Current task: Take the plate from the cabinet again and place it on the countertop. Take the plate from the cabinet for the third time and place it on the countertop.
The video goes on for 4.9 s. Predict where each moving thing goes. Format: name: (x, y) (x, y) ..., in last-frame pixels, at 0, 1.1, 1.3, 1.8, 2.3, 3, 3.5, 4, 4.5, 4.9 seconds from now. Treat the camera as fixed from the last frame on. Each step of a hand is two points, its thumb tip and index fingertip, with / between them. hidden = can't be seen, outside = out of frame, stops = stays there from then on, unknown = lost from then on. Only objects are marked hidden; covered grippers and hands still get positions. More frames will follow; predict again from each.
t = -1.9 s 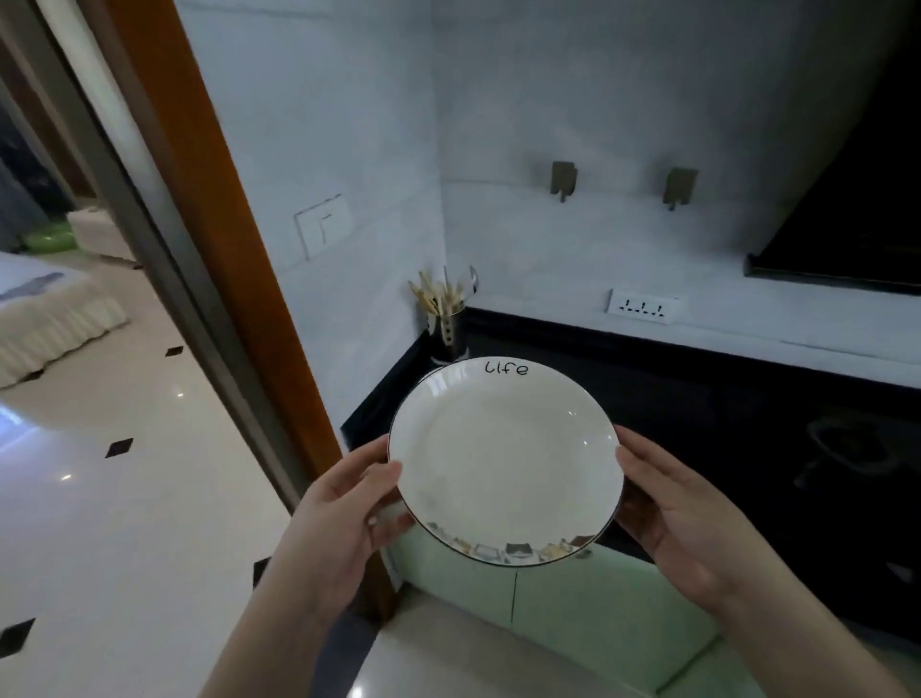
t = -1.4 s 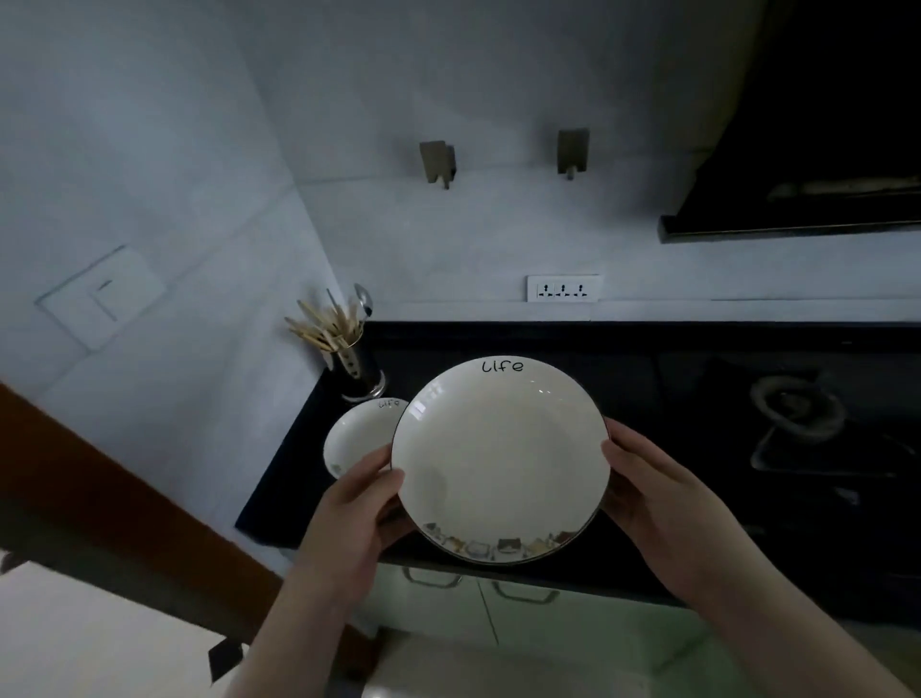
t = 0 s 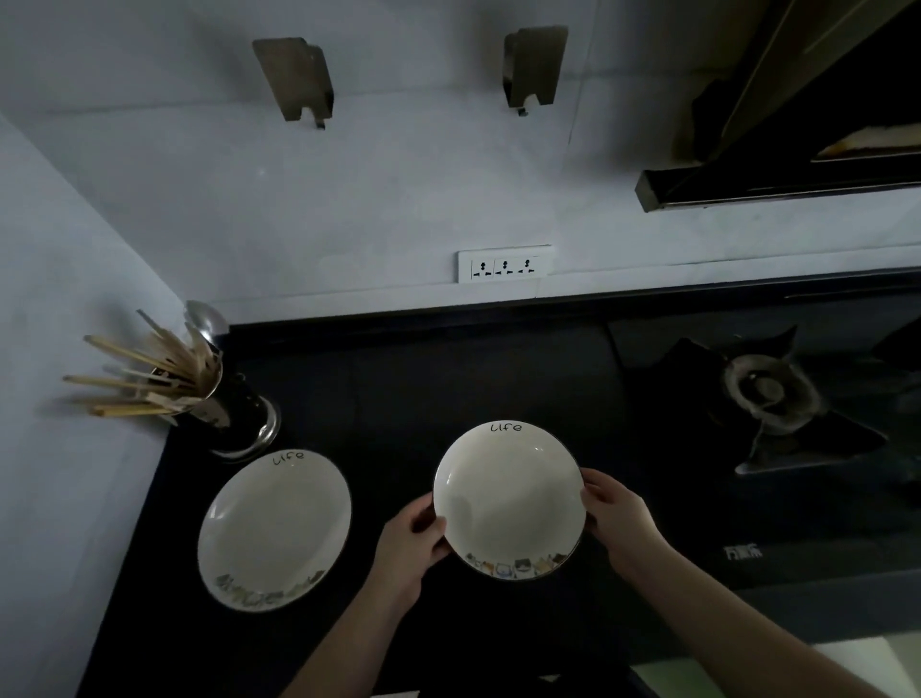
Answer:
left hand: (444, 519)/(439, 491) (459, 513)/(454, 490) (460, 514)/(456, 489) (461, 512)/(444, 492) (466, 515)/(446, 467) (455, 645)/(448, 543) outside unknown
right hand: (576, 486)/(573, 469) (585, 486)/(580, 469) (584, 485)/(580, 468) (589, 480)/(585, 467) (577, 493)/(582, 461) (563, 656)/(579, 572) outside unknown

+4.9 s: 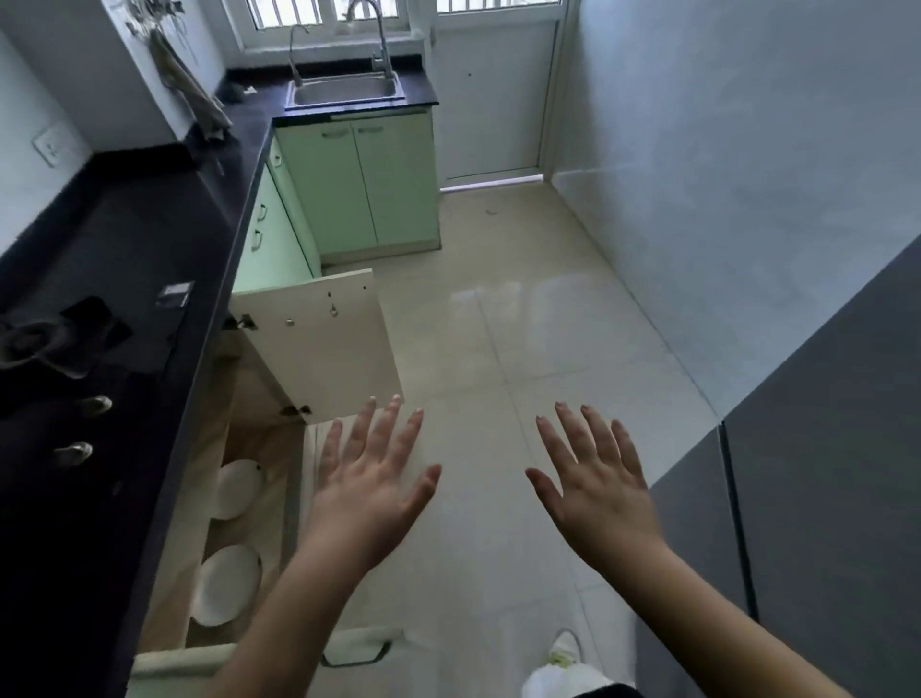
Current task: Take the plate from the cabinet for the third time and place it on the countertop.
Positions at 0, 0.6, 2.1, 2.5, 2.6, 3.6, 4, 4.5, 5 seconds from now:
left hand: (435, 463)/(415, 399) (484, 333)/(455, 292) (302, 312)/(248, 320) (312, 383)/(264, 406) (317, 396)/(269, 426) (276, 479)/(241, 503) (277, 522)/(259, 545) (271, 546)/(246, 563) (265, 569)/(241, 583)
right hand: (533, 469)/(547, 425) (542, 326)/(541, 287) (300, 283)/(267, 283) (293, 321)/(252, 326) (296, 334)/(254, 336) (261, 445)/(230, 453) (264, 494)/(237, 502) (264, 513)/(242, 523) (258, 538)/(235, 547)

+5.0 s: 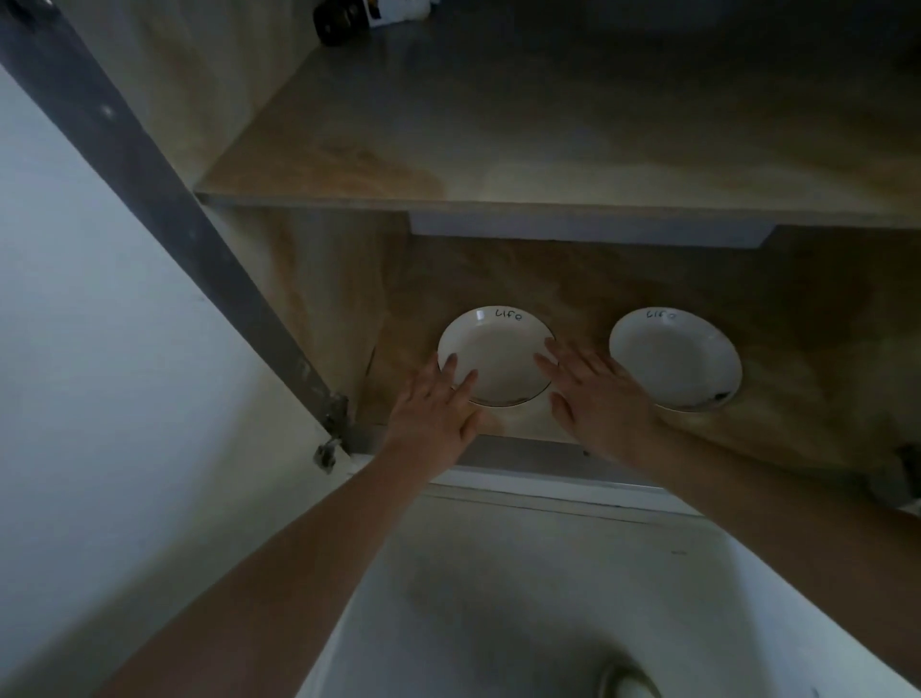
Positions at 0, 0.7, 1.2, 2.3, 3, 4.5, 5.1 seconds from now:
white plate with 'Life' lettering and cartoon cats: (498, 355) (498, 355) (500, 366) (500, 401) (475, 511) hidden hidden
left hand: (482, 409)/(472, 369) (435, 362)/(429, 376) (414, 356)/(431, 369) (429, 409)/(433, 396) (278, 549)/(304, 483) unknown
right hand: (549, 393)/(539, 350) (558, 352)/(554, 332) (568, 343)/(553, 346) (574, 391)/(561, 383) (694, 484)/(660, 437) unknown

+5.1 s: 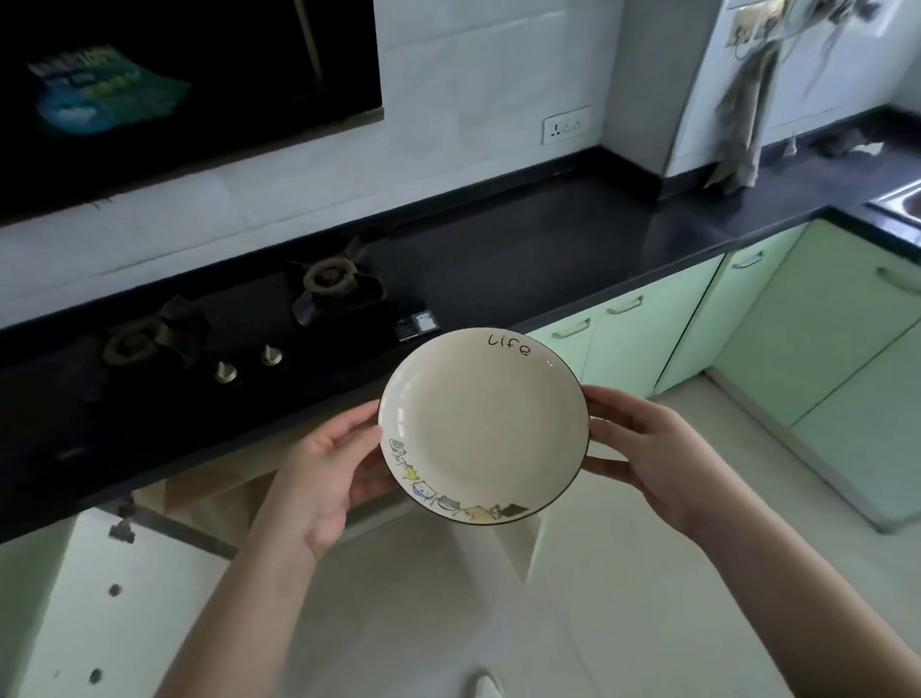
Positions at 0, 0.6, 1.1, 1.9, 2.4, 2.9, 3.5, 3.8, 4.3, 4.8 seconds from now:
white plate with 'Life' lettering and cartoon cats: (484, 425) (651, 330) (745, 267) (596, 207) (535, 199) (499, 216) (481, 247) (481, 251) stops
left hand: (385, 430)/(388, 403) (551, 318)/(567, 300) (653, 272)/(660, 250) (531, 224)/(532, 209) (485, 222)/(482, 209) (463, 244)/(458, 231) (452, 269)/(443, 264) (454, 275)/(444, 272) (454, 279)/(442, 274) (443, 277)/(434, 279)
right hand: (582, 423)/(566, 393) (751, 340)/(743, 308) (831, 268)/(817, 245) (654, 197)/(642, 182) (577, 181)/(567, 170) (531, 199)/(520, 189) (512, 230)/(499, 223) (512, 233)/(499, 226) (509, 235)/(496, 228) (513, 228)/(506, 229)

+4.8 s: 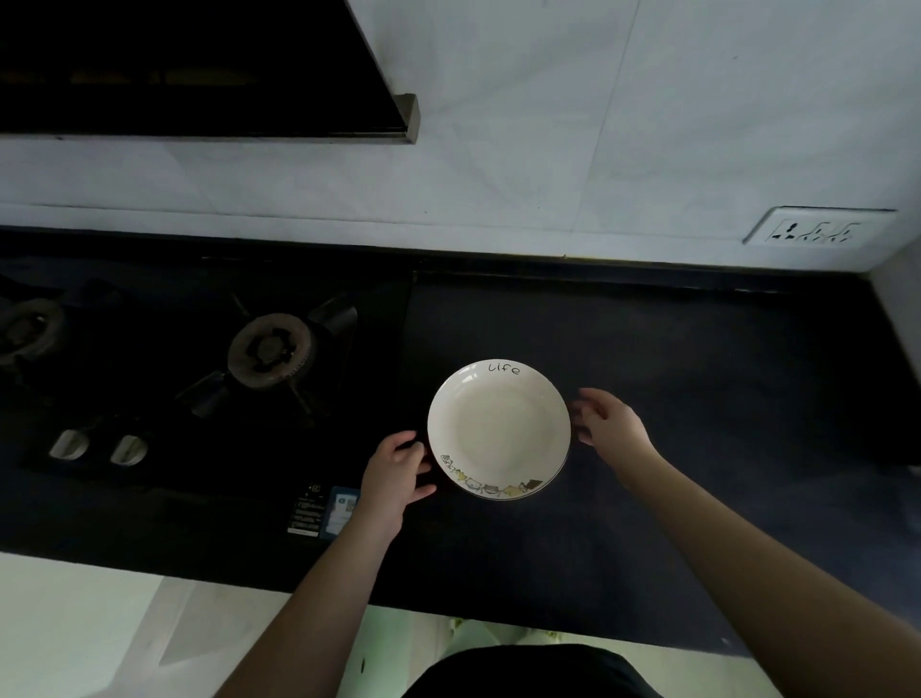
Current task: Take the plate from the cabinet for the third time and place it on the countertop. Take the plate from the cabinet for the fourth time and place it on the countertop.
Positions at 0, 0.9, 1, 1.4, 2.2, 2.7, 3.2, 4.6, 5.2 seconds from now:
left hand: (419, 443)/(412, 430) (487, 502)/(480, 445) (497, 515)/(487, 457) (518, 650)/(485, 543) outside unknown
right hand: (585, 407)/(578, 393) (561, 486)/(570, 435) (573, 501)/(579, 443) (621, 615)/(601, 530) outside unknown

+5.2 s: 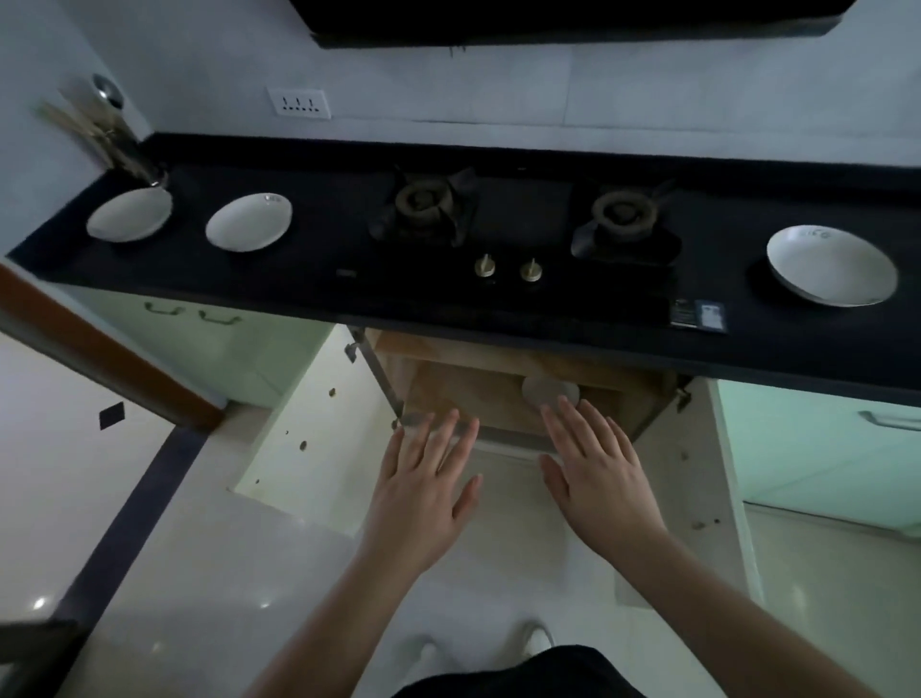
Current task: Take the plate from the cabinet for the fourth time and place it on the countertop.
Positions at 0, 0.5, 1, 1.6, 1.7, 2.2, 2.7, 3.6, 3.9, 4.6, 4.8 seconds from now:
white plate with faded 'Life' lettering: (550, 391) (550, 391) (550, 391) (550, 391) (550, 391) (550, 391) (550, 391) (550, 391) (544, 395) (539, 406) (538, 408)
left hand: (477, 476)/(467, 426) (431, 435)/(441, 392) (464, 411)/(479, 376) (516, 425)/(520, 404) (518, 428)/(523, 406) (535, 436)/(540, 415) (528, 425)/(534, 407) (522, 408)/(526, 392) (521, 387)/(518, 381) (508, 378)/(521, 395) (504, 379)/(518, 394)
right hand: (544, 456)/(550, 408) (480, 421)/(499, 383) (504, 405)/(525, 380) (541, 416)/(554, 400) (548, 419)/(562, 405) (547, 424)/(562, 411) (554, 426)/(560, 407) (569, 413)/(571, 401) (575, 396)/(582, 397) (581, 410)/(567, 408) (581, 411)/(567, 410)

